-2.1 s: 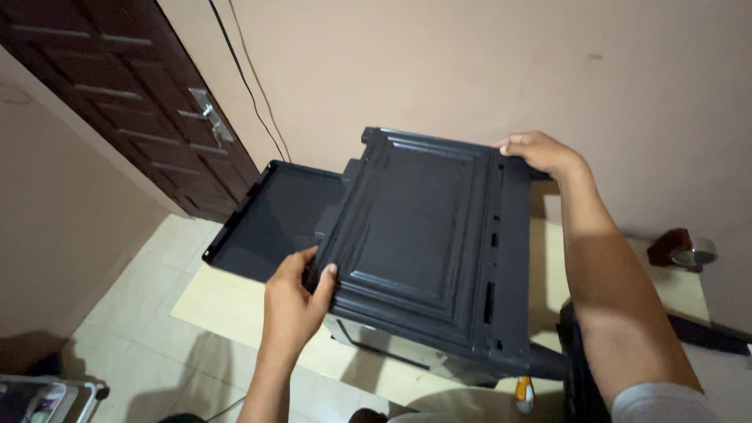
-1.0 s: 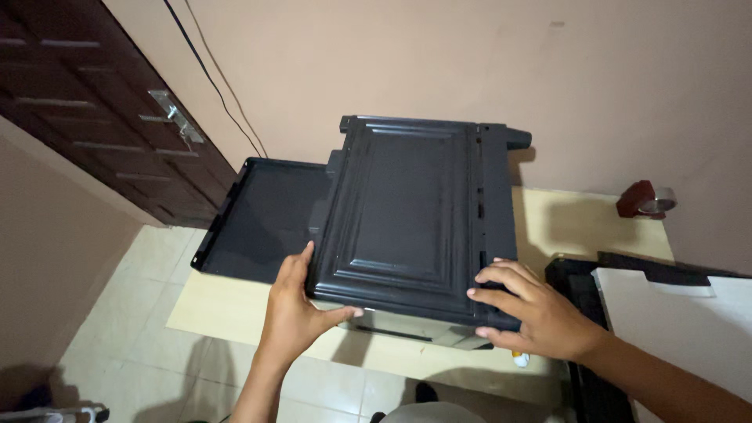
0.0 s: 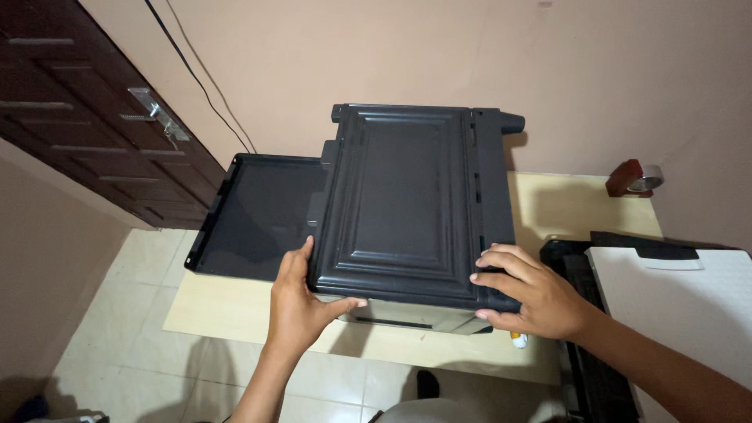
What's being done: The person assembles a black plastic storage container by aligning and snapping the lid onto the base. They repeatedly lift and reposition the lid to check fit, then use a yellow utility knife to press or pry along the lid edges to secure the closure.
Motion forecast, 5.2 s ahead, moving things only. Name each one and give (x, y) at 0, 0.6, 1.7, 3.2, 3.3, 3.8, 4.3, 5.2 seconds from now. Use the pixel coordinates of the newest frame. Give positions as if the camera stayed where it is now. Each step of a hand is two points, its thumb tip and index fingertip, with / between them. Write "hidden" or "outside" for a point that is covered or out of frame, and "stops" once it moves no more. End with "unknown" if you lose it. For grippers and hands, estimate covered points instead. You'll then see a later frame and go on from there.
right hand: (480, 320)/(476, 284) (486, 282)/(476, 250) (463, 103)/(465, 108) (472, 268)/(456, 242) (487, 313)/(468, 281) (489, 320)/(481, 291) stops

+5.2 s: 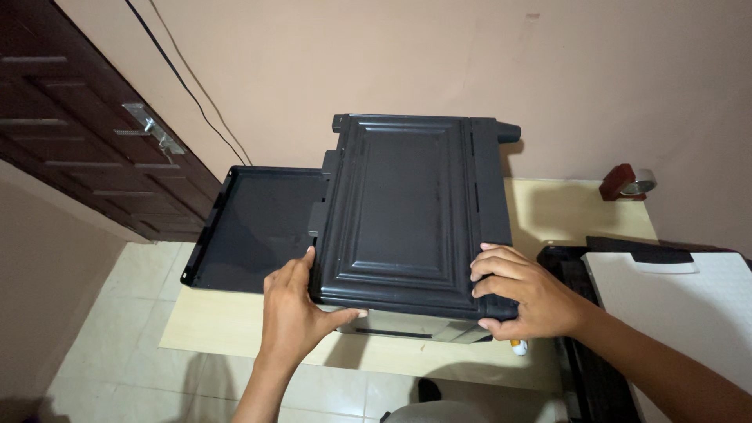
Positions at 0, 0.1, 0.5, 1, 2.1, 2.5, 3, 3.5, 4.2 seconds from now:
left hand: (362, 321)/(308, 253) (364, 320)/(309, 253) (364, 321)/(308, 252) (366, 323)/(310, 255) (360, 272)/(313, 236) (351, 143)/(319, 157) (349, 129)/(330, 131) (346, 131)/(327, 130) (308, 283)/(315, 259)
right hand: (484, 328)/(478, 301) (483, 327)/(479, 301) (484, 327)/(481, 301) (483, 327)/(480, 302) (469, 123)/(464, 109) (466, 114)/(464, 118) (466, 121)/(466, 124) (465, 121)/(464, 126) (470, 236)/(461, 212)

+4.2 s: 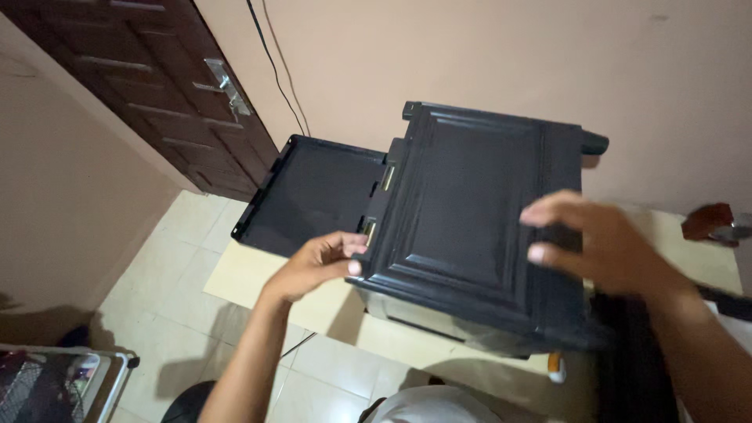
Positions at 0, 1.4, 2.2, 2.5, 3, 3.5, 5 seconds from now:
black plastic storage container body: (472, 223) (444, 239) (464, 239) (464, 237) (462, 235) (470, 231) (490, 220)
left hand: (356, 265)/(365, 242) (352, 274)/(355, 284) (350, 266)/(352, 267) (360, 259)/(370, 258) (360, 259)/(355, 237) (362, 265)/(352, 255) (353, 214)/(356, 179)
right hand: (536, 253)/(530, 225) (516, 311)/(534, 287) (567, 311)/(580, 301) (549, 285)/(563, 284) (567, 221)/(595, 223) (561, 151)/(591, 131) (664, 252)/(641, 244)

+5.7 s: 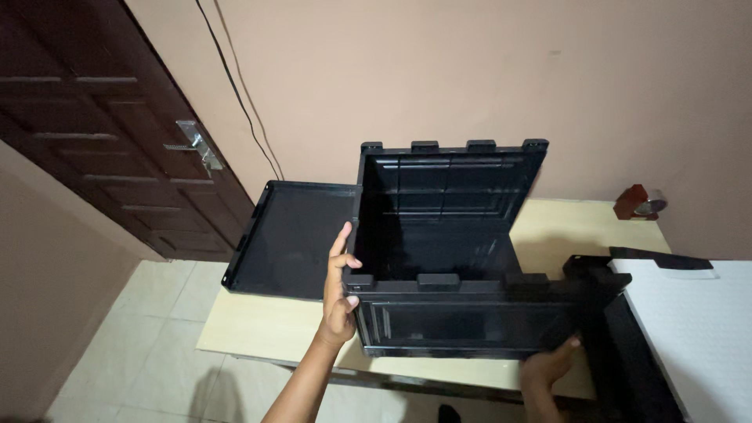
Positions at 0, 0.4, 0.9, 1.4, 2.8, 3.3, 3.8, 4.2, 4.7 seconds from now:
left hand: (354, 293)/(359, 266) (356, 305)/(361, 263) (362, 334)/(340, 306) (365, 307)/(345, 292) (358, 194)/(377, 194) (348, 234)/(361, 220) (375, 291)/(376, 260) (383, 294)/(375, 253) (373, 287)/(377, 260)
right hand: (581, 343)/(567, 326) (570, 353)/(551, 338) (565, 285)/(540, 285) (538, 270)/(514, 270) (462, 352)/(443, 344) (449, 351)/(435, 360) (567, 322)/(587, 332) (563, 322)/(575, 318) (555, 323)/(569, 321)

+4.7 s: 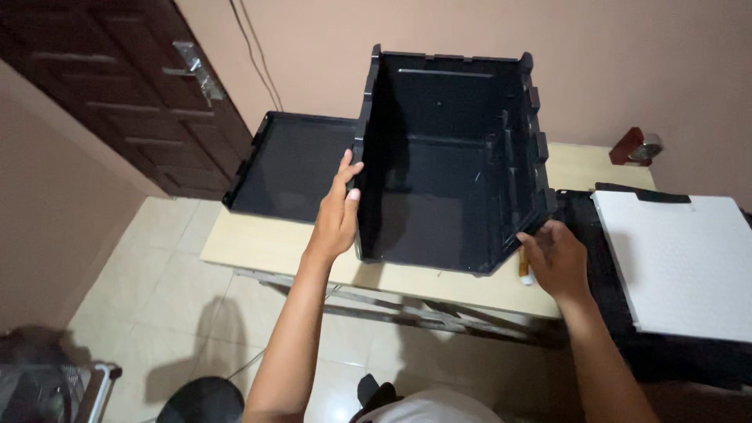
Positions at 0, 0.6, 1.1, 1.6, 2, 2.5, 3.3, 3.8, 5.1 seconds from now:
black plastic storage container body: (449, 165) (452, 173) (397, 215) stops
black plastic tray-shaped lid: (296, 167) (296, 167) (296, 167) (298, 166) (300, 168) (281, 159) (121, 126) (82, 110) (422, 71)
left hand: (352, 189)/(358, 164) (349, 191)/(357, 163) (325, 215)/(303, 196) (354, 207)/(335, 197) (350, 198)/(344, 195) (320, 201)/(310, 190) (49, 280)/(79, 239) (18, 305)/(39, 249) (239, 98)/(206, 66)
right hand: (522, 236)/(536, 235) (504, 265)/(534, 247) (470, 299)/(470, 296) (400, 288)/(401, 287) (410, 297)/(412, 300) (409, 295)/(409, 294) (307, 240)/(314, 209) (227, 187)/(243, 125) (533, 110)/(516, 105)

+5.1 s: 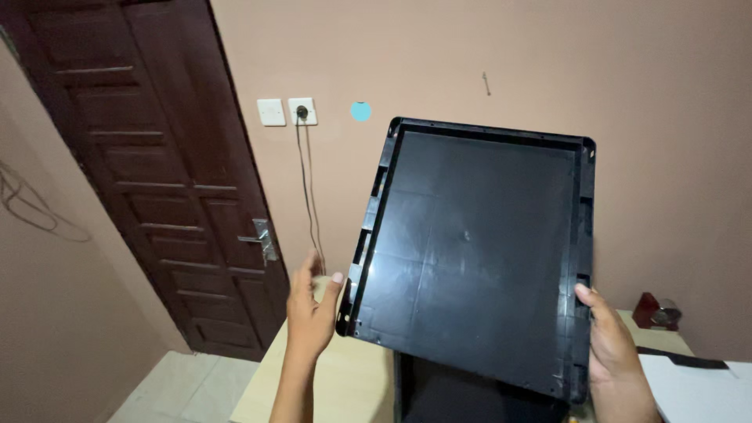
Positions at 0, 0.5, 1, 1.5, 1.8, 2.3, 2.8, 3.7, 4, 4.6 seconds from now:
black plastic tray-shaped lid: (472, 253) (496, 263) (498, 263) (504, 259) (508, 262) (526, 277) (530, 282) (500, 304) (496, 305) (488, 306)
left hand: (340, 275)/(316, 250) (379, 299)/(383, 271) (391, 301)/(390, 274) (363, 288)/(371, 259) (261, 403)/(300, 346) (232, 351)/(268, 307) (385, 225)/(392, 220) (420, 226)/(422, 229) (417, 226)/(422, 229) (413, 226)/(421, 232)
right hand: (580, 291)/(562, 285) (610, 289)/(583, 295) (597, 289)/(583, 294) (600, 303)/(586, 295) (599, 300)/(586, 291) (614, 315)/(606, 310) (621, 320)/(616, 314) (599, 321)/(598, 330) (591, 320)/(592, 327) (610, 412)/(600, 406)

